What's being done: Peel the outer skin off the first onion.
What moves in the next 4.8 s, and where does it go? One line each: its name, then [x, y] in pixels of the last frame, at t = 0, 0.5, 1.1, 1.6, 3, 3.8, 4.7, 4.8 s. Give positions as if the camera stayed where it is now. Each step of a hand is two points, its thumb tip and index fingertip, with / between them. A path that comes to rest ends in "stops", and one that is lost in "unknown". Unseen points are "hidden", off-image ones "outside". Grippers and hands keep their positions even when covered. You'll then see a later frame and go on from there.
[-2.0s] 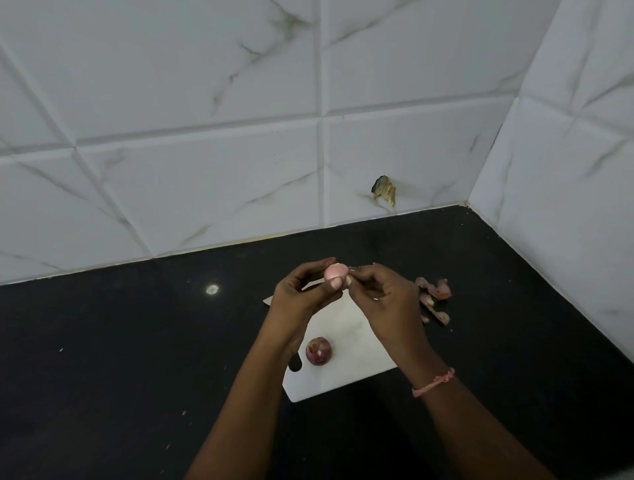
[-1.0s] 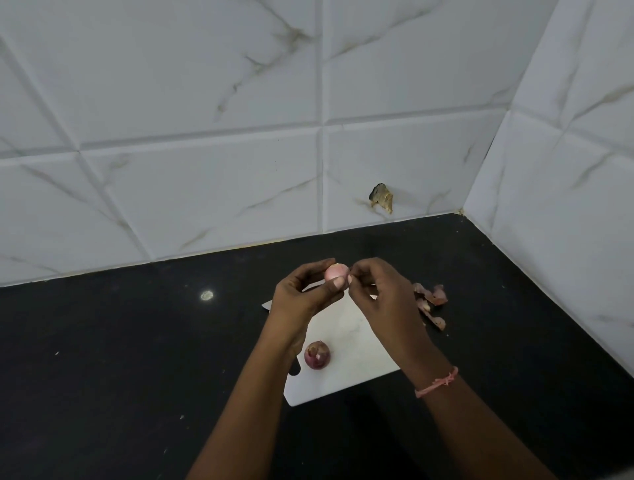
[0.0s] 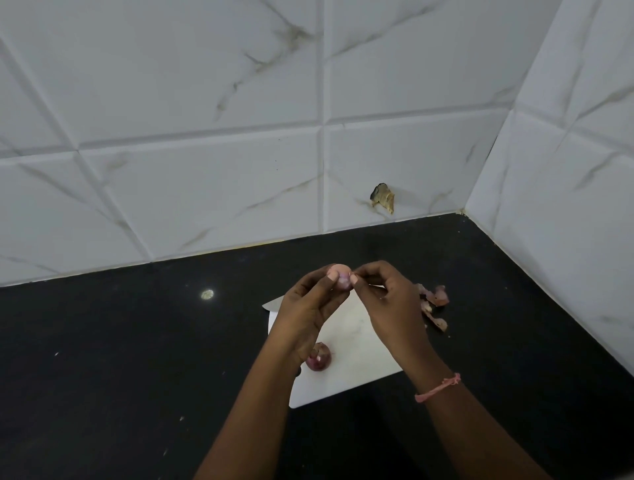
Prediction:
small pink onion: [340, 276] [341, 277] [343, 278] [339, 277] [337, 274] [335, 271] [331, 269] [329, 268]
left hand: [334, 276]/[339, 269] [332, 275]/[341, 273] [342, 281]/[340, 266] [347, 284]/[339, 263] [329, 271]/[330, 257] [341, 280]/[331, 252] [334, 278]/[327, 253] [329, 273]/[325, 251]
right hand: [354, 277]/[354, 273] [378, 279]/[378, 274] [402, 278]/[400, 263] [352, 282]/[351, 271] [394, 273]/[392, 262] [350, 274]/[350, 265] [350, 268]/[350, 256] [341, 273]/[339, 250]

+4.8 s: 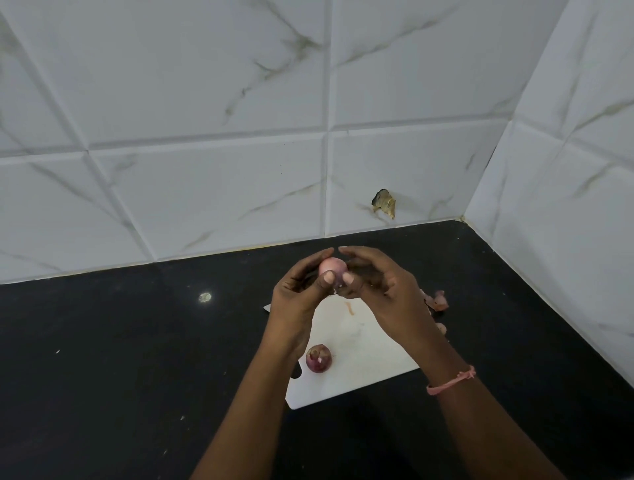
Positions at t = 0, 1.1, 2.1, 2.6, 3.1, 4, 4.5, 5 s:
small pink onion: [333, 270] [338, 277] [351, 276] [347, 273] [350, 271] [352, 272] [352, 270] [347, 267]
left hand: [333, 275]/[329, 253] [329, 270]/[338, 266] [343, 271]/[348, 265] [333, 268]/[345, 269] [355, 283]/[344, 258] [362, 284]/[352, 254] [362, 280]/[348, 256] [345, 272]/[345, 257]
right hand: [345, 275]/[344, 253] [357, 278]/[349, 272] [367, 269]/[369, 269] [409, 267]/[407, 266] [361, 274]/[366, 264] [363, 272]/[366, 272] [369, 265]/[369, 266] [376, 261]/[375, 259]

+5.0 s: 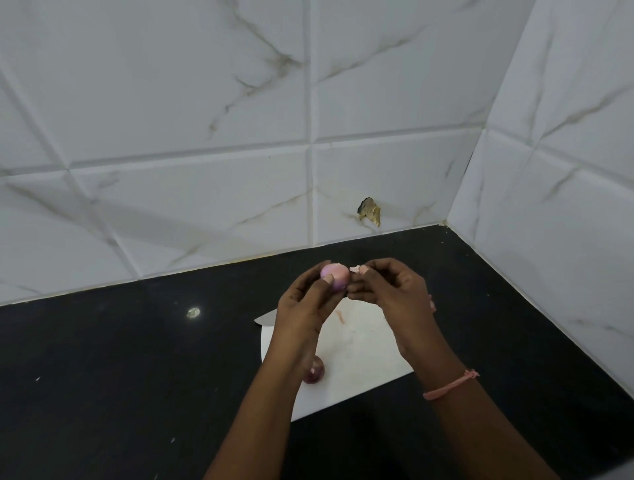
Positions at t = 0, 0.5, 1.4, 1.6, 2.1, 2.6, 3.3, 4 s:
left hand: [333, 281]/[333, 267] [343, 292]/[326, 270] [343, 293]/[321, 272] [342, 292]/[322, 271] [341, 292]/[321, 272] [333, 286]/[323, 268] [320, 274]/[331, 272] [318, 276]/[321, 268]
right hand: [363, 269]/[361, 267] [357, 275]/[354, 260] [343, 276]/[347, 276] [349, 274]/[349, 275] [343, 275]/[345, 275] [340, 271]/[347, 264] [353, 270]/[352, 267] [355, 266]/[358, 266]

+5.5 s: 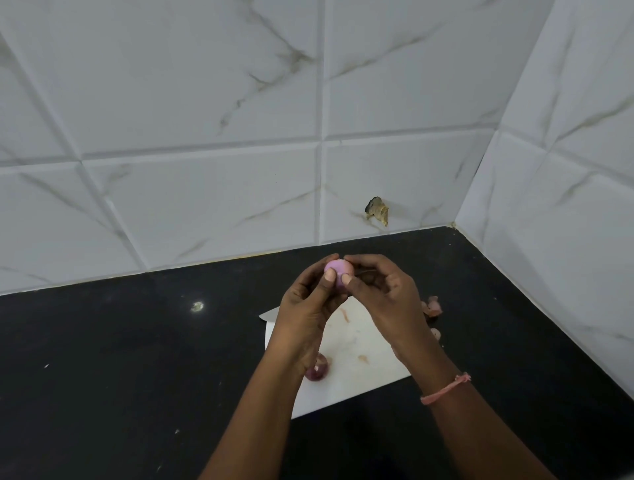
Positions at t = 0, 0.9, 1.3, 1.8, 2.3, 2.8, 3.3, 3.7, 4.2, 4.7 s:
small pink onion: [340, 272] [340, 274] [338, 274] [340, 275] [337, 276] [333, 271] [334, 273] [332, 272] [325, 271] [330, 273]
left hand: [334, 275]/[339, 262] [337, 276]/[337, 262] [333, 273]/[338, 264] [330, 274]/[339, 267] [328, 274]/[337, 266] [328, 273]/[331, 260] [331, 275]/[333, 261] [323, 269]/[335, 258] [328, 278]/[329, 259] [329, 278]/[331, 257]
right hand: [344, 277]/[348, 259] [352, 274]/[354, 265] [343, 281]/[346, 262] [355, 274]/[353, 266] [344, 279]/[351, 268] [341, 276]/[345, 266] [345, 279]/[349, 267] [365, 267]/[365, 263] [337, 278]/[339, 261] [348, 273]/[349, 270]

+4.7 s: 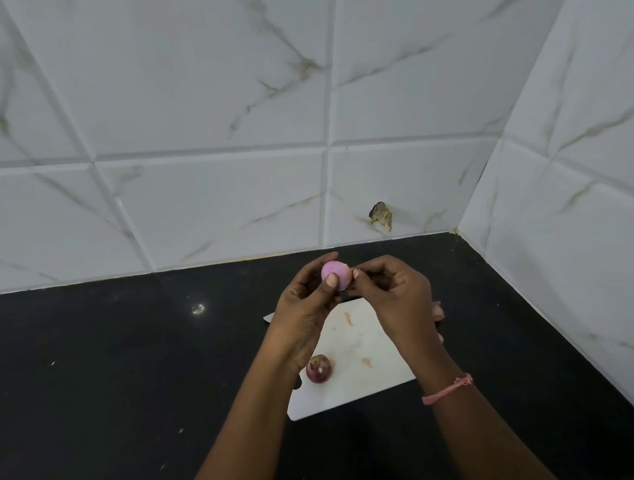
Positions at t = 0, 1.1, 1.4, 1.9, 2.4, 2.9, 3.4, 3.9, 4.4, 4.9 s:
left hand: [336, 279]/[338, 260] [330, 274]/[334, 259] [334, 277]/[337, 258] [333, 282]/[340, 265] [333, 274]/[342, 266] [328, 274]/[335, 268] [334, 279]/[328, 261] [318, 267]/[332, 266] [313, 263]/[342, 271] [333, 268]/[349, 272]
right hand: [355, 276]/[355, 272] [341, 280]/[344, 266] [349, 273]/[351, 267] [358, 269]/[357, 266] [358, 268]/[356, 266] [387, 267]/[383, 262] [345, 277]/[347, 268] [371, 269]/[374, 271] [336, 278]/[334, 254] [345, 266]/[331, 268]

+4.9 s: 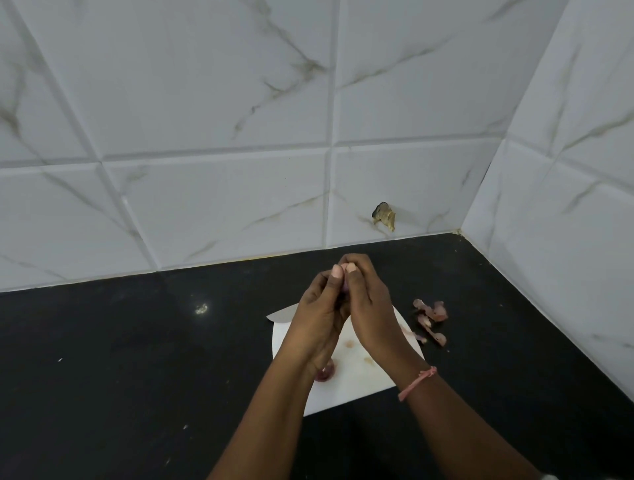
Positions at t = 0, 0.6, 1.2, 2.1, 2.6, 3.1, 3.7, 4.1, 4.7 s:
left hand: [337, 266]/[352, 271] [337, 270]/[342, 276] [336, 269]/[341, 273] [326, 264]/[344, 266] [327, 266]/[346, 272] [319, 261]/[346, 274] [331, 266]/[359, 275] [317, 255]/[352, 275] [325, 255]/[340, 277]
right hand: [348, 265]/[334, 267] [342, 273]/[348, 265] [345, 275]/[350, 273] [346, 280]/[347, 264] [351, 276]/[348, 270] [369, 263]/[363, 250] [345, 275]/[339, 262] [360, 272]/[353, 267] [350, 277]/[348, 272]

